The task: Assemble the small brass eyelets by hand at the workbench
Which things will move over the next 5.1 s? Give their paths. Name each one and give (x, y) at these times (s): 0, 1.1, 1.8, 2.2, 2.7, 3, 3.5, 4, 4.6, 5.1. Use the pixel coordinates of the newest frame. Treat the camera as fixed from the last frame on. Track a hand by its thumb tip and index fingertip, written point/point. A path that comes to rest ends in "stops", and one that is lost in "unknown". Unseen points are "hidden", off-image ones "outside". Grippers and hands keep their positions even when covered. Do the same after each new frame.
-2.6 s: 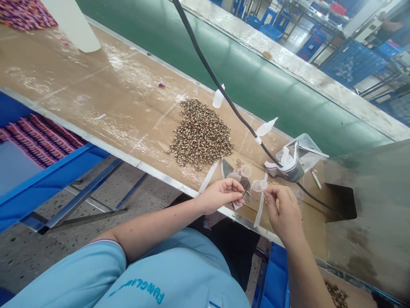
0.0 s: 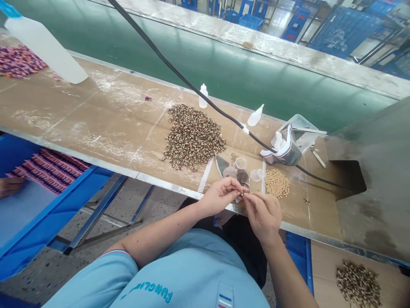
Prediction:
small dark and brass eyelet part: (242, 192) (227, 184) (211, 172) (215, 170) (216, 165) stops
left hand: (246, 192)/(240, 192) (225, 186)/(226, 185) (206, 172)/(210, 174) (209, 172)/(215, 174) (211, 168)/(216, 170) (213, 167)/(218, 169) (212, 168)/(217, 169) (212, 168)/(215, 169) (213, 170)/(216, 172) (211, 166)/(215, 169)
right hand: (247, 198)/(244, 194) (245, 199)/(246, 193) (223, 172)/(224, 166) (219, 171)/(224, 163) (225, 170)/(223, 165) (223, 172)/(219, 165) (224, 171)/(221, 166) (225, 171)/(218, 167) (223, 171)/(219, 169) (227, 171)/(221, 165)

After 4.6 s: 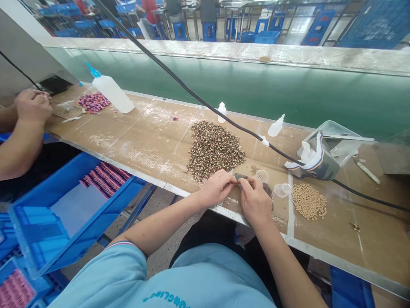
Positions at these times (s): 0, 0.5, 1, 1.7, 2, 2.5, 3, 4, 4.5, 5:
small dark and brass eyelet part: (236, 181) (236, 178) (236, 178) (233, 177) (233, 178) (239, 188) (248, 199) (359, 227) (359, 227) hidden
left hand: (232, 183)/(236, 185) (231, 179)/(234, 182) (231, 179)/(236, 182) (232, 181)/(231, 175) (233, 182)/(231, 176) (239, 189)/(234, 186) (241, 206)/(243, 203) (250, 206)/(255, 207) (250, 207)/(255, 208) (253, 208)/(256, 207)
right hand: (243, 185)/(239, 181) (247, 185)/(241, 178) (246, 184)/(239, 180) (239, 187)/(236, 182) (240, 185)/(238, 180) (241, 192)/(241, 190) (250, 205)/(246, 201) (330, 226)/(326, 229) (318, 219)/(315, 222) (311, 218)/(311, 220)

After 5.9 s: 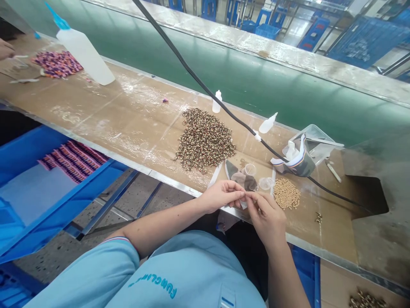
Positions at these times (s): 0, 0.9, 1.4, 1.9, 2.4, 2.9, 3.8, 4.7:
tiny tan ring: (246, 194) (246, 192) (247, 196) (247, 200) (249, 200) (250, 202) (250, 200) (251, 198)
left hand: (249, 194)/(245, 197) (251, 195)/(245, 196) (248, 200)/(243, 200) (247, 202)/(243, 202) (260, 214)/(248, 204) (263, 223)/(250, 207) (259, 215)/(248, 204) (257, 204)/(248, 202)

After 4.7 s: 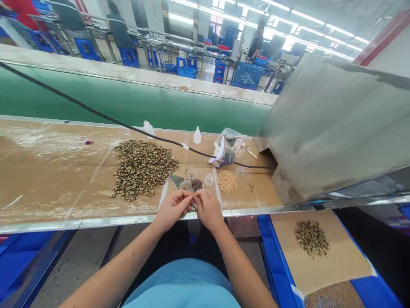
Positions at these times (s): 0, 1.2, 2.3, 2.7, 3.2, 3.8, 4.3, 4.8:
small dark and brass eyelet part: hidden hidden hidden hidden hidden (176, 190) (189, 191) (189, 191)
tiny tan ring: (193, 196) (191, 196) (193, 196) (193, 195) (194, 194) (198, 189) (206, 187) (213, 175)
left hand: (195, 197)/(193, 200) (192, 197)/(191, 199) (191, 197)/(192, 199) (187, 200)/(191, 200) (150, 194)/(150, 195) (172, 192)/(173, 193) (187, 193)/(185, 191) (189, 194)/(187, 193)
right hand: (195, 197)/(191, 200) (194, 197)/(193, 199) (194, 196)/(194, 199) (193, 196)/(195, 196) (194, 196)/(196, 196) (197, 191)/(199, 194) (205, 189)/(207, 191) (212, 177)/(215, 180)

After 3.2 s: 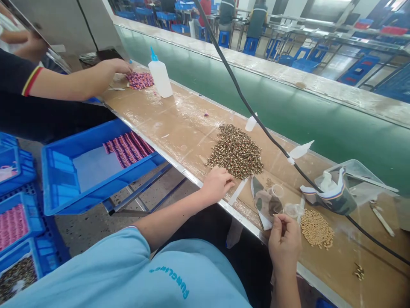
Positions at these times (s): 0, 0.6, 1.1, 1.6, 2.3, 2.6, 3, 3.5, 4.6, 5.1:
small dark and brass eyelet part: hidden (262, 198) (276, 211) (275, 210) (274, 211) (275, 211) (275, 211) (276, 211) (271, 211) (271, 211)
tiny tan ring: (275, 216) (283, 215) (297, 221) (313, 213) (305, 207) (304, 207) (303, 207) (303, 207) (275, 214) (273, 213)
left hand: (233, 182)/(232, 183) (258, 198)/(258, 199) (274, 212)/(269, 206) (274, 214)/(271, 210) (273, 215)/(271, 212) (273, 215)/(271, 211) (272, 215)/(270, 211) (272, 215)/(270, 211) (274, 211)/(268, 208) (275, 213)/(268, 209)
right hand: (276, 218)/(274, 217) (283, 216)/(280, 219) (296, 223)/(293, 224) (312, 215)/(309, 219) (305, 209)/(305, 213) (305, 208)/(304, 213) (305, 208)/(305, 214) (305, 208)/(306, 214) (277, 215)/(275, 218) (275, 215)/(273, 218)

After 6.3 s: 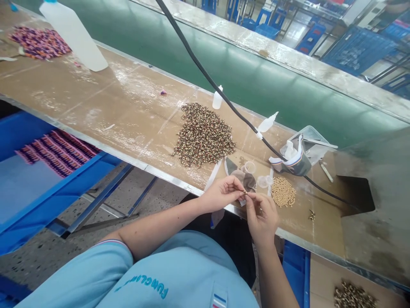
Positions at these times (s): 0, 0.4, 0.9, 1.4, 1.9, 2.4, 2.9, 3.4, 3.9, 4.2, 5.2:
small dark and brass eyelet part: (245, 192) (244, 193) (245, 193) (244, 192) (253, 198) (304, 210) stops
tiny tan ring: (246, 193) (245, 194) (246, 194) (245, 193) (249, 199) (304, 213) hidden hidden hidden hidden hidden
tiny tan ring: hidden hidden hidden hidden hidden hidden hidden (291, 205) (248, 193) (247, 191) (245, 189)
left hand: (249, 195)/(242, 191) (248, 195)/(241, 193) (250, 196)/(242, 191) (249, 195)/(241, 189) (252, 200)/(245, 194) (254, 200)/(247, 197) (254, 200)/(247, 198) (251, 200)/(247, 199) (250, 195)/(248, 195) stops
right hand: (249, 198)/(247, 196) (248, 201)/(245, 197) (249, 199)/(249, 192) (248, 200)/(246, 192) (252, 201)/(248, 201) (307, 211)/(303, 216) (296, 207)/(292, 207) (294, 206)/(290, 208) (251, 195)/(249, 196) (250, 194)/(248, 194) (249, 193)/(246, 190)

